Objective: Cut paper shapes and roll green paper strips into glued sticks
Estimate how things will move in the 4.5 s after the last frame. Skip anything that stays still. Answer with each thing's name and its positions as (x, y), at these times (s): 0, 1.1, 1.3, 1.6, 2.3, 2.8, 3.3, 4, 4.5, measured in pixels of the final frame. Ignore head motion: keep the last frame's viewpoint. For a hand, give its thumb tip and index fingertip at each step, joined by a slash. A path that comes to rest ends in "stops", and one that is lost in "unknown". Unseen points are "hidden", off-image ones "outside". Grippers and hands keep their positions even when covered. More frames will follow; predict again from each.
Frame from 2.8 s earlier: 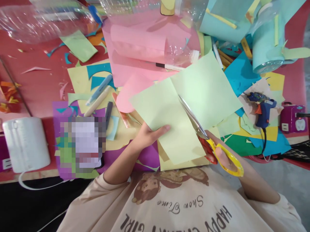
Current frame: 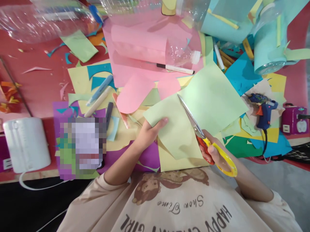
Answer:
scissors with yellow and red handles: (203, 137) (204, 137) (204, 137) (204, 137) (203, 135) (220, 113) (222, 111) (221, 109) (221, 109)
light green paper rectangle: (174, 126) (175, 126) (175, 127) (176, 128) (175, 129) (171, 122) (170, 108) (172, 99) (177, 106)
left hand: (167, 117)/(167, 112) (167, 117)/(167, 112) (169, 118)/(169, 113) (170, 119)/(171, 114) (171, 120)/(170, 116) (164, 115)/(163, 110) (159, 97)/(163, 93) (155, 90)/(165, 92) (174, 107)/(174, 99)

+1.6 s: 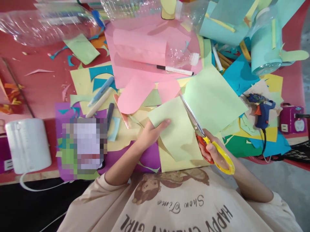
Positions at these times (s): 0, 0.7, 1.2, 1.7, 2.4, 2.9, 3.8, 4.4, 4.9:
scissors with yellow and red handles: (203, 136) (203, 134) (219, 113) (220, 111) (220, 108) stops
light green paper rectangle: (176, 128) (175, 129) (171, 122) (170, 108) (172, 99) (177, 106) (176, 111) stops
left hand: (170, 119)/(171, 114) (171, 120)/(170, 116) (164, 115)/(163, 110) (159, 98)/(163, 94) (155, 91)/(165, 93) (174, 107)/(173, 100) (171, 102)/(170, 96) stops
right hand: (206, 144)/(200, 143) (203, 139)/(196, 141) (216, 122)/(219, 113) (218, 116)/(217, 101) (179, 112)/(182, 115) (188, 99)/(193, 90) (187, 102)/(187, 97) stops

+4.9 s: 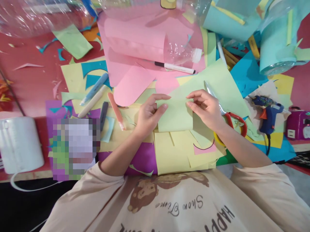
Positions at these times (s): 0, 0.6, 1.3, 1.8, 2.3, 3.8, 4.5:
light green paper rectangle: (175, 115) (175, 115) (176, 128) (183, 103) (178, 98) (178, 96) (179, 95)
left hand: (167, 104)/(168, 99) (168, 104)/(168, 98) (175, 114)/(179, 111) (172, 111)/(161, 82) (158, 99)/(148, 83) (160, 102)/(160, 90) (160, 103)/(152, 83)
right hand: (188, 104)/(188, 100) (188, 103)/(187, 101) (181, 115)/(183, 118) (199, 95)/(202, 102) (197, 94)/(200, 102) (198, 93)/(202, 101) (199, 91)/(202, 100)

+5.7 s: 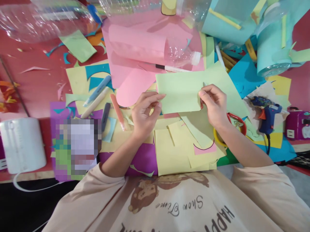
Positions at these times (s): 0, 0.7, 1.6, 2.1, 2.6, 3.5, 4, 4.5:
light green paper rectangle: (180, 93) (182, 90) (178, 82) (183, 92) (182, 94) (182, 110) (171, 108) (170, 109)
left hand: (161, 103)/(166, 97) (167, 106)/(170, 104) (164, 104)/(165, 95) (168, 109)/(157, 89) (160, 105)/(169, 119) (175, 120)/(181, 114) (167, 117)/(169, 108) (168, 118)/(168, 109)
right hand: (199, 92)/(201, 99) (203, 89)/(204, 95) (198, 94)/(194, 103) (195, 97)/(198, 104) (198, 91)/(203, 98) (200, 89)/(205, 98) (222, 79)/(210, 93) (227, 122)/(230, 109)

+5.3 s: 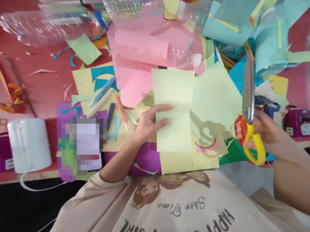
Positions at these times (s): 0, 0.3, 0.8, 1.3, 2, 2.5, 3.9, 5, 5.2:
scissors with yellow and red handles: (249, 121) (237, 127) (226, 132) (220, 131) (220, 130) (221, 131) (214, 133) stops
light green paper rectangle: (173, 110) (174, 110) (180, 115) (180, 116) (180, 116) (182, 118) (184, 121) (188, 122) (188, 122)
left hand: (170, 119)/(171, 109) (171, 120)/(171, 109) (173, 126)/(176, 113) (173, 127)/(177, 115) (172, 127)/(177, 115) (173, 127)/(178, 114) (176, 129)/(182, 118) (174, 129)/(182, 114) (174, 129)/(182, 114)
right hand: (239, 139)/(239, 119) (230, 144)/(232, 125) (224, 144)/(223, 129) (219, 143)/(217, 129) (218, 142)/(217, 130) (220, 141)/(218, 130) (212, 142)/(210, 132) (211, 143)/(210, 132) (210, 144)/(210, 133)

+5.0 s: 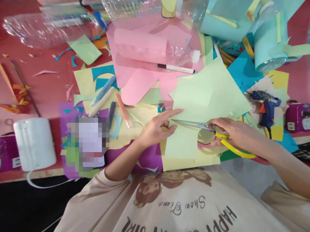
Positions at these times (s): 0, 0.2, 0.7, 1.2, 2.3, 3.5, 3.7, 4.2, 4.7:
scissors with yellow and red handles: (212, 128) (212, 128) (213, 129) (212, 128) (229, 111) (228, 108) stops
light green paper rectangle: (188, 119) (188, 119) (187, 119) (187, 119) (175, 104) (177, 114) (176, 111) (179, 112) (177, 109)
left hand: (174, 126)/(182, 111) (174, 126)/(181, 111) (174, 126)/(183, 111) (174, 126)/(183, 111) (167, 116)/(172, 101) (174, 106)/(174, 96) (169, 100)/(167, 94) (173, 106)/(175, 100) (171, 108)/(177, 107)
right hand: (212, 139)/(210, 128) (210, 140)/(210, 129) (215, 137)/(211, 129) (211, 140)/(209, 128) (228, 119)/(232, 109) (183, 107)/(182, 105) (186, 104)/(191, 103) (186, 106)/(186, 107) (186, 102)/(182, 107)

